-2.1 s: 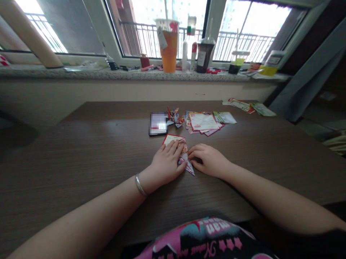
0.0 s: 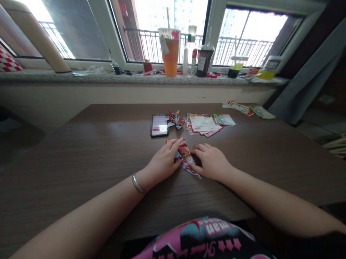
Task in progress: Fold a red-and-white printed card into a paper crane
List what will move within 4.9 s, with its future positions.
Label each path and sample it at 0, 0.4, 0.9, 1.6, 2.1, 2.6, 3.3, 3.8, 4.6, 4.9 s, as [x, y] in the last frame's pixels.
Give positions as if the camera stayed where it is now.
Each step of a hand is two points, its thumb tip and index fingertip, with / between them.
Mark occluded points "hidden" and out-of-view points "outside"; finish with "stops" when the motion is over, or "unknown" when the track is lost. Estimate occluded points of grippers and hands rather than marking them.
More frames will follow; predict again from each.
red-and-white printed card: [184, 155] [188, 159] [190, 159] [191, 153] [189, 154] stops
left hand: [181, 159]/[184, 140] [181, 161]/[187, 140] [179, 158]/[184, 138] [175, 161]/[183, 164] [184, 165]/[181, 161] [185, 170]/[195, 168] [190, 176]/[200, 170] [187, 176]/[199, 170] [186, 177]/[196, 166] [186, 177]/[196, 165]
right hand: [189, 164]/[192, 155] [189, 169]/[188, 146] [196, 162]/[191, 141] [204, 154]/[196, 142] [202, 159]/[196, 148] [203, 163]/[197, 156] [199, 155]/[199, 154] [201, 149]/[199, 150] [201, 152]/[199, 144] [200, 152]/[201, 153]

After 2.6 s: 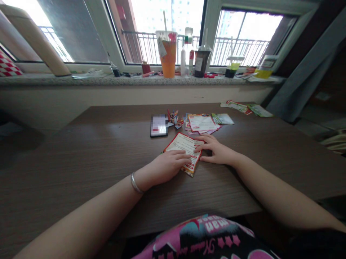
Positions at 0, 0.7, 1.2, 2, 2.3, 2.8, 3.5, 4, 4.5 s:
left hand: [183, 166]/[193, 164] [187, 172]/[197, 166] [185, 172]/[196, 166] [184, 173]/[193, 162] [184, 173]/[194, 162] [184, 173]/[193, 159] [188, 165]/[187, 138] [183, 158]/[185, 139] [185, 155]/[184, 150]
right hand: [200, 159]/[195, 152] [196, 152]/[196, 151] [198, 146]/[196, 147] [198, 149]/[196, 141] [197, 149]/[198, 149] [197, 148]/[195, 145] [195, 150]/[191, 150] [194, 152]/[192, 152] [193, 153]/[191, 152]

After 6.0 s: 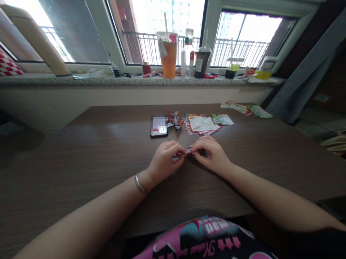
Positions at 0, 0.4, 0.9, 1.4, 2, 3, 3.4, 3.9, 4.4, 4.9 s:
left hand: [183, 154]/[184, 155] [186, 156]/[186, 157] [184, 158]/[184, 159] [186, 158]/[185, 161] [183, 157]/[182, 160] [174, 151]/[178, 147] [177, 146]/[177, 144] [173, 146]/[174, 143] [174, 150]/[179, 147] [176, 151]/[178, 148]
right hand: [195, 153]/[193, 153] [192, 156]/[191, 157] [192, 156]/[190, 158] [192, 158]/[190, 160] [196, 153]/[194, 155] [199, 151]/[198, 153] [196, 153]/[195, 155] [199, 148]/[195, 141] [197, 154]/[195, 154] [197, 159]/[195, 161]

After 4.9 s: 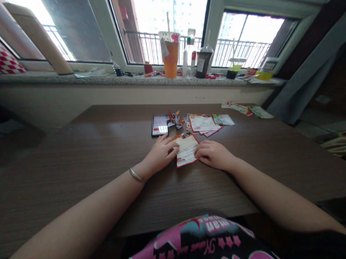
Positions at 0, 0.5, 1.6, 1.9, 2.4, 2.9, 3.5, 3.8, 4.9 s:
left hand: [178, 149]/[179, 147] [182, 157]/[187, 156] [186, 170]/[195, 167] [188, 171]/[196, 167] [188, 170]/[197, 165] [188, 171]/[196, 164] [188, 171]/[194, 162] [188, 171]/[194, 159] [185, 162]/[192, 140]
right hand: [199, 158]/[197, 160] [197, 160]/[195, 160] [199, 148]/[199, 146] [199, 147]/[200, 146] [201, 146]/[200, 146] [198, 148]/[199, 147] [198, 150]/[201, 150] [198, 150]/[199, 150] [198, 151]/[195, 151]

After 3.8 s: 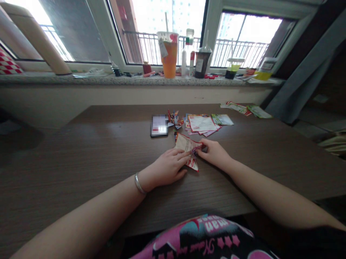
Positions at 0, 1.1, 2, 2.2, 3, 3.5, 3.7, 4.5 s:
left hand: [187, 172]/[193, 159] [183, 163]/[190, 141] [186, 155]/[187, 142] [187, 155]/[186, 152] [187, 156]/[187, 156] [186, 155]/[187, 154] [186, 156]/[188, 154] [185, 154]/[185, 154]
right hand: [197, 151]/[197, 150] [196, 151]/[194, 151] [193, 155]/[187, 151] [192, 155]/[187, 153] [192, 155]/[192, 157] [194, 153]/[192, 153] stops

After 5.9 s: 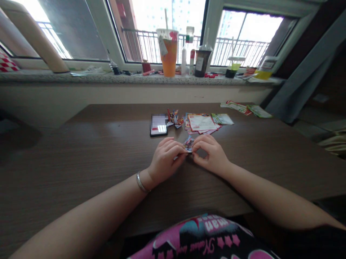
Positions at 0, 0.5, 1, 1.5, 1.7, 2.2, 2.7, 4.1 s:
left hand: [186, 154]/[186, 155] [184, 155]/[185, 156] [181, 150]/[183, 145] [179, 145]/[181, 143] [178, 147]/[179, 144] [175, 148]/[181, 140] [175, 149]/[182, 143] [180, 159]/[184, 155]
right hand: [195, 153]/[194, 154] [196, 151]/[194, 152] [197, 152]/[196, 153] [196, 153]/[194, 154] [194, 153]/[192, 153] [198, 145]/[199, 135] [198, 147]/[193, 145] [194, 155]/[191, 156]

